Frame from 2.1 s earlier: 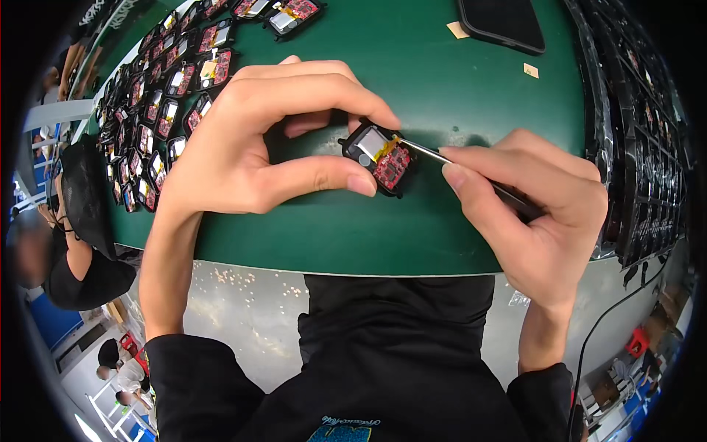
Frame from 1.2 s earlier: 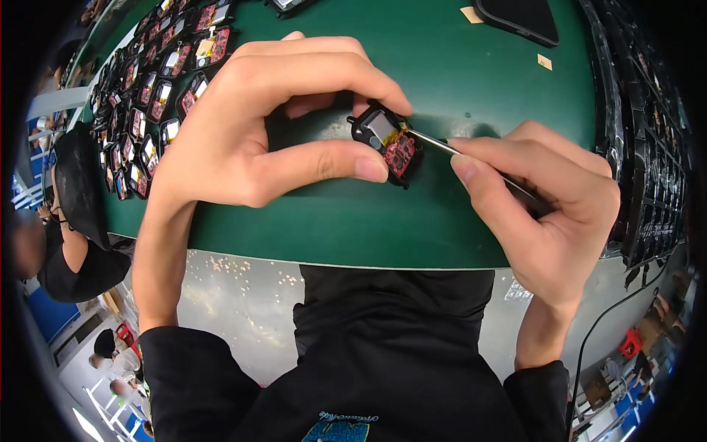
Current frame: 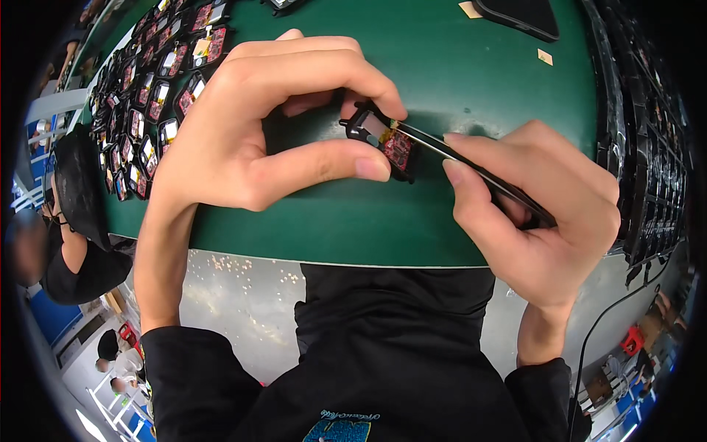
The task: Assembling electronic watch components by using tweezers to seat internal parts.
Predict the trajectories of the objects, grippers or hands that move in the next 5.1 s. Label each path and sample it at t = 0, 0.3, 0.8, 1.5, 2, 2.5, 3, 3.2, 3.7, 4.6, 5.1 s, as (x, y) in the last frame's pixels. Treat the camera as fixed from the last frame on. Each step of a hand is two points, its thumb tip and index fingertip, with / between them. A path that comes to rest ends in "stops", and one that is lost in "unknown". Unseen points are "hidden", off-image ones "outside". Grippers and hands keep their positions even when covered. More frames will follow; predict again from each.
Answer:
metal tweezers: (475, 169) (464, 173) (467, 167) (474, 168) (476, 176) (475, 175) (501, 158) (501, 150) (480, 148) hidden hidden
black watch case with red circuit board: (382, 141) (377, 141) (382, 138) (386, 143) (384, 149) (380, 149) (383, 141) (371, 151) (620, 136) (654, 162) (654, 162)
left hand: (369, 196)/(383, 110) (363, 197)/(380, 110) (368, 197)/(380, 106) (365, 201)/(383, 104) (359, 210)/(379, 116) (368, 212)/(378, 115) (351, 188)/(392, 94) (362, 197)/(381, 114) (614, 190)/(650, 123) (580, 220)/(600, 189) (593, 251)/(614, 214)
right hand: (468, 171)/(458, 142) (461, 169)/(450, 144) (466, 168)/(462, 138) (476, 163)/(467, 138) (468, 176)/(460, 152) (474, 175)/(462, 151) (489, 157)/(484, 133) (491, 147)/(497, 127) (468, 133)/(461, 118) (428, 149)/(436, 97) (444, 153)/(468, 94)

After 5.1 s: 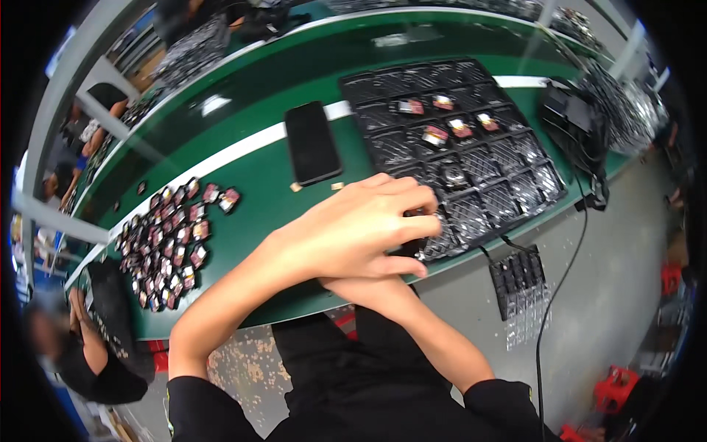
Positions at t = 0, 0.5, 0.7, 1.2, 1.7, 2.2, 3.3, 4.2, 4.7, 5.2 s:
black watch case with red circuit board: (229, 199) (235, 195) (258, 205) (283, 236) (289, 255) (288, 250) (285, 258) stops
left hand: (421, 267)/(421, 236) (239, 217)/(225, 196) (258, 225)/(248, 200) (284, 257)/(283, 219) (291, 288)/(290, 240) (293, 283)/(285, 233) (284, 294)/(285, 243) stops
right hand: (319, 259)/(319, 225) (317, 246)/(315, 238) (319, 242)/(319, 234) (326, 240)/(324, 229) (332, 254)/(324, 245) (334, 253)/(321, 239) (330, 258)/(319, 247) stops

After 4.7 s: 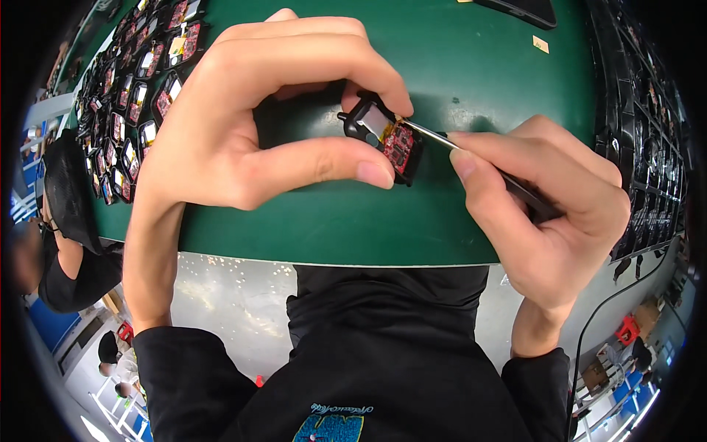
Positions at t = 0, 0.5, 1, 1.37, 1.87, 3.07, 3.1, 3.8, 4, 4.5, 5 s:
metal tweezers: (482, 166) (480, 167) (475, 173) (485, 172) (501, 137) (481, 135) (482, 137) (516, 121) (509, 145) (480, 146) (482, 144)
black watch case with red circuit board: (382, 137) (381, 136) (378, 134) (376, 138) (360, 115) (632, 70) stops
black watch case with red circuit board: hidden hidden hidden hidden hidden outside outside (375, 68) (394, 97) (390, 117) (388, 110)
left hand: (357, 208)/(380, 100) (361, 204)/(376, 98) (363, 202)/(382, 102) (355, 190)/(389, 108) (351, 152)/(366, 77) outside outside (343, 111)/(367, 33) (352, 138)/(390, 59) (349, 169)/(388, 75) (347, 162)/(367, 69)
right hand: (476, 164)/(463, 138) (474, 165)/(464, 139) (468, 168)/(459, 143) (473, 160)/(467, 139) (486, 122)/(490, 99) (471, 132)/(465, 106) (472, 131)/(466, 106) (504, 117)/(506, 98) (498, 140)/(503, 113) (473, 144)/(465, 120) (471, 143)/(472, 107)

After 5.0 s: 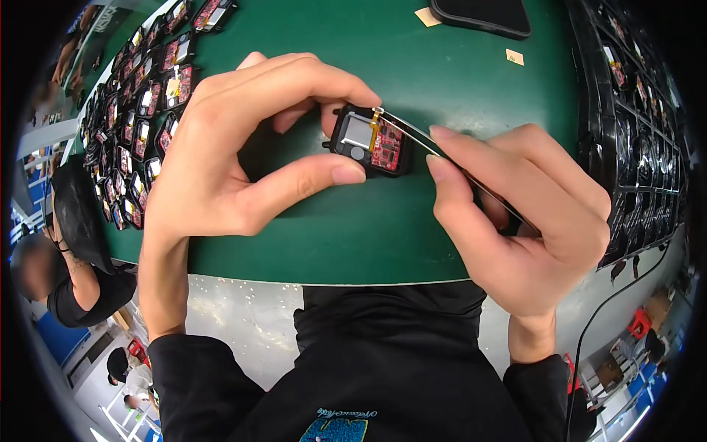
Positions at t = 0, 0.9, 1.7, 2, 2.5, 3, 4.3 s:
metal tweezers: (460, 168) (456, 174) (452, 178) (472, 176) (473, 167) (452, 162) (479, 146)
black watch case with red circuit board: (371, 140) (354, 157) (358, 159) (360, 157) (346, 135) outside (595, 5)
left hand: (335, 192)/(349, 102) (320, 201)/(356, 112) (323, 198)/(352, 124) (321, 200)/(357, 117) (337, 182)/(351, 100) unknown
right hand: (451, 165)/(446, 134) (450, 176)/(438, 152) (443, 179)/(430, 157) (460, 175)/(454, 151) (456, 156)/(459, 134) (433, 155)/(430, 131) (464, 141)/(468, 121)

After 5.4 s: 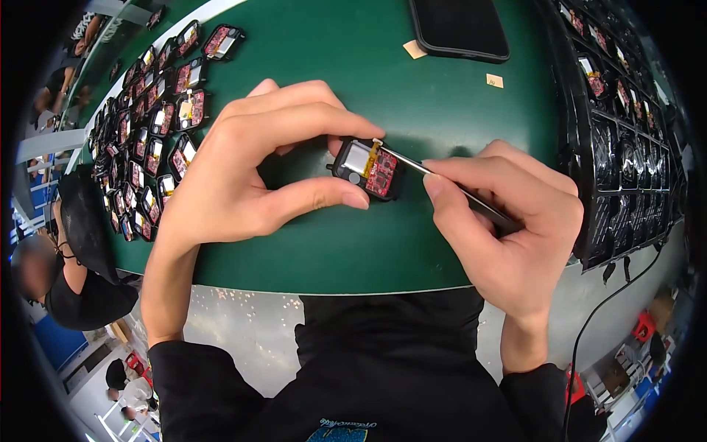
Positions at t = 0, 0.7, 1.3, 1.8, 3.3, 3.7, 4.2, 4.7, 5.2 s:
metal tweezers: (451, 186) (450, 188) (450, 190) (447, 194) (457, 185) (449, 179) (453, 184) (452, 176) (456, 171)
black watch case with red circuit board: (367, 168) (371, 164) (358, 172) (358, 178) (349, 149) outside outside stops
left hand: (351, 218)/(370, 135) (353, 214)/(367, 127) (341, 219)/(362, 133) (342, 224)/(360, 145) (343, 194)/(355, 110) outside outside outside outside
right hand: (442, 184)/(434, 168) (442, 183)/(435, 155) (442, 189)/(430, 166) (437, 191)/(424, 173) (440, 175)/(444, 154) (433, 175)/(431, 148) (440, 182)/(436, 156) (439, 171)/(438, 149) (444, 166)/(444, 145)

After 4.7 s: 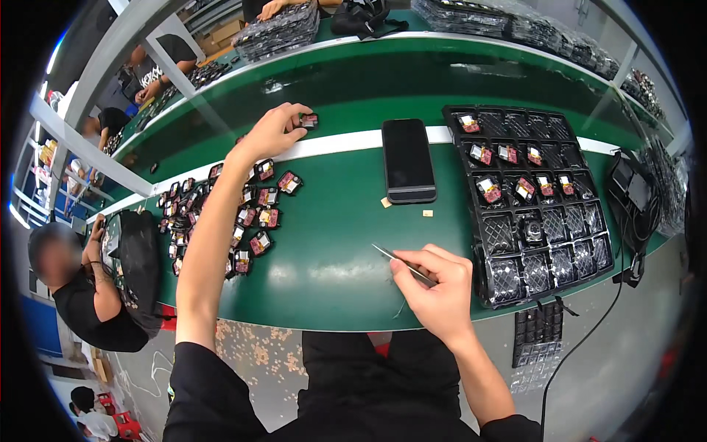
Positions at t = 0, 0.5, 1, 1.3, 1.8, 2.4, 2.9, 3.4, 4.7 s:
black watch case with red circuit board: (308, 120) (317, 119) (357, 250) (358, 251) (362, 270) (360, 268) (364, 265) (358, 270) (357, 270)
left hand: (305, 134)/(310, 114) (331, 119)/(319, 107) (348, 268)/(368, 233) (343, 272)/(357, 231) (350, 295)/(360, 247) (347, 295)/(358, 243) (350, 289)/(357, 243) (344, 297)/(356, 245) (345, 294)/(355, 252)
right hand: (397, 263)/(397, 252) (401, 261)/(401, 250) (407, 258)/(409, 246) (407, 259)/(409, 248) (400, 275)/(395, 263) (396, 272)/(391, 261) (400, 273)/(390, 256) (399, 277)/(390, 262) (396, 277)/(387, 265)

